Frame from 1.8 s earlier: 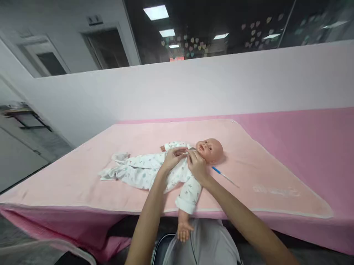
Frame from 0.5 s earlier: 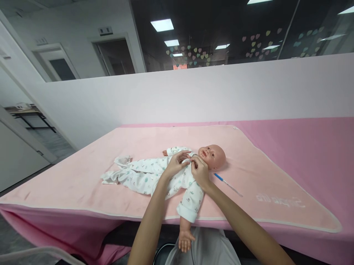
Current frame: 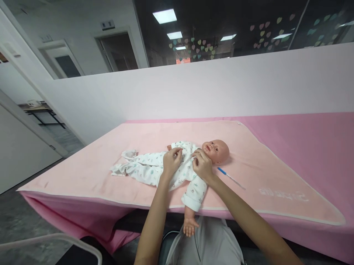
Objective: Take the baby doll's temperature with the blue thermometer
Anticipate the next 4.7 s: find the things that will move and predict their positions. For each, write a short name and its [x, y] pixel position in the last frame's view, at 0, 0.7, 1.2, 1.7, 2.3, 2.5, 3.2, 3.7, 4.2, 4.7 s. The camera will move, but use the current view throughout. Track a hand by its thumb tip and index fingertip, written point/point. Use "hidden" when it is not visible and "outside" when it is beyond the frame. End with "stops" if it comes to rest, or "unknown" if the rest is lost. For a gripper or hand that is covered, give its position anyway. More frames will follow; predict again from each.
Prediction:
left hand: [182, 151]/[184, 151] [183, 165]/[185, 158] [183, 163]/[185, 160] [182, 163]/[184, 160] [183, 162]/[185, 161] [185, 163]/[185, 160] [172, 170]/[174, 163] stops
right hand: [197, 160]/[191, 157] [189, 161]/[186, 161] [187, 160]/[185, 161] [187, 159]/[185, 161] [188, 158]/[183, 156] [189, 159]/[183, 157] [174, 165]/[172, 165] stops

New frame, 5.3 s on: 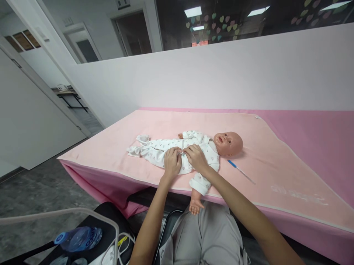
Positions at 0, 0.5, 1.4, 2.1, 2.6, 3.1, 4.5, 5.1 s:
blue-tipped thermometer: [240, 171] [240, 171] [239, 171] [245, 152] [250, 152] [255, 151] hidden [231, 167]
left hand: [180, 154]/[183, 153] [182, 154]/[183, 152] outside outside/[234, 264] outside outside [221, 264]/[226, 254] [204, 141]/[206, 146]
right hand: [185, 152]/[183, 152] [186, 152]/[183, 152] [250, 179]/[248, 179] [246, 145]/[238, 156] [223, 137]/[225, 132] [231, 145]/[231, 142] [222, 160]/[217, 153] [209, 148]/[205, 141]

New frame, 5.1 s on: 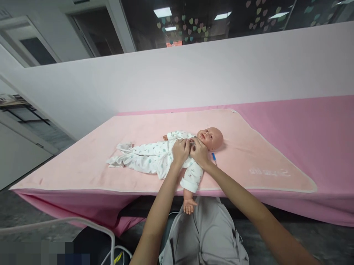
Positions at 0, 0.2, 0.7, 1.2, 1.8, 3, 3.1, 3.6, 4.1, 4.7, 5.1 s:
left hand: [188, 141]/[191, 145] [190, 143]/[191, 144] [190, 143]/[191, 144] [189, 144]/[191, 143] [189, 144]/[190, 143] [183, 148]/[184, 146] [182, 149]/[183, 148] [180, 150]/[181, 148] [181, 150]/[182, 146] [181, 149]/[182, 146] [169, 155]/[171, 153]
right hand: [194, 146]/[189, 140] [193, 145]/[189, 138] [193, 145]/[190, 138] [194, 144]/[189, 140] [194, 144]/[188, 142] [195, 146]/[190, 146] [195, 146]/[190, 147] [195, 146]/[191, 147] [195, 146]/[190, 145] [197, 146]/[192, 143] [197, 146]/[192, 141]

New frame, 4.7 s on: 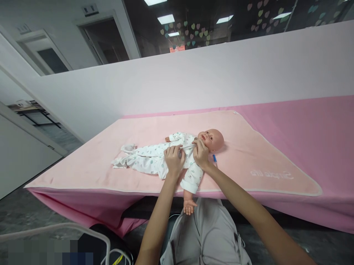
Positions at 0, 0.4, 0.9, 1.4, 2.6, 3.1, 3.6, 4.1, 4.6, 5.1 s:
left hand: [181, 150]/[182, 147] [170, 156]/[171, 154] [169, 157]/[172, 155] [170, 156]/[171, 153] [169, 157]/[171, 154] [170, 155]/[171, 152] [171, 155]/[171, 152] [170, 155]/[170, 154] [181, 141]/[184, 135] [191, 148]/[195, 141]
right hand: [197, 147]/[191, 144] [197, 147]/[192, 143] [196, 147]/[192, 143] [196, 146]/[193, 140] [196, 147]/[193, 143] [196, 146]/[193, 142] [196, 146]/[193, 142] [196, 146]/[193, 142] [195, 148]/[190, 148] [194, 151]/[190, 152]

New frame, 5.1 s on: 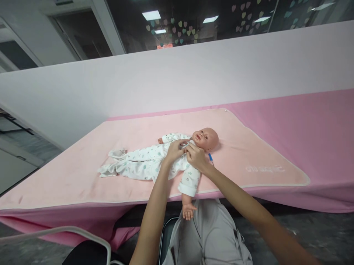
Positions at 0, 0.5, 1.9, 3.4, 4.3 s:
left hand: [186, 149]/[190, 142] [179, 139]/[180, 135] [173, 139]/[175, 137] [180, 139]/[173, 142] [180, 139]/[173, 142]
right hand: [190, 152]/[186, 154] [219, 174]/[219, 172] [187, 145]/[183, 147] [210, 128]/[207, 129] [213, 127]/[209, 127]

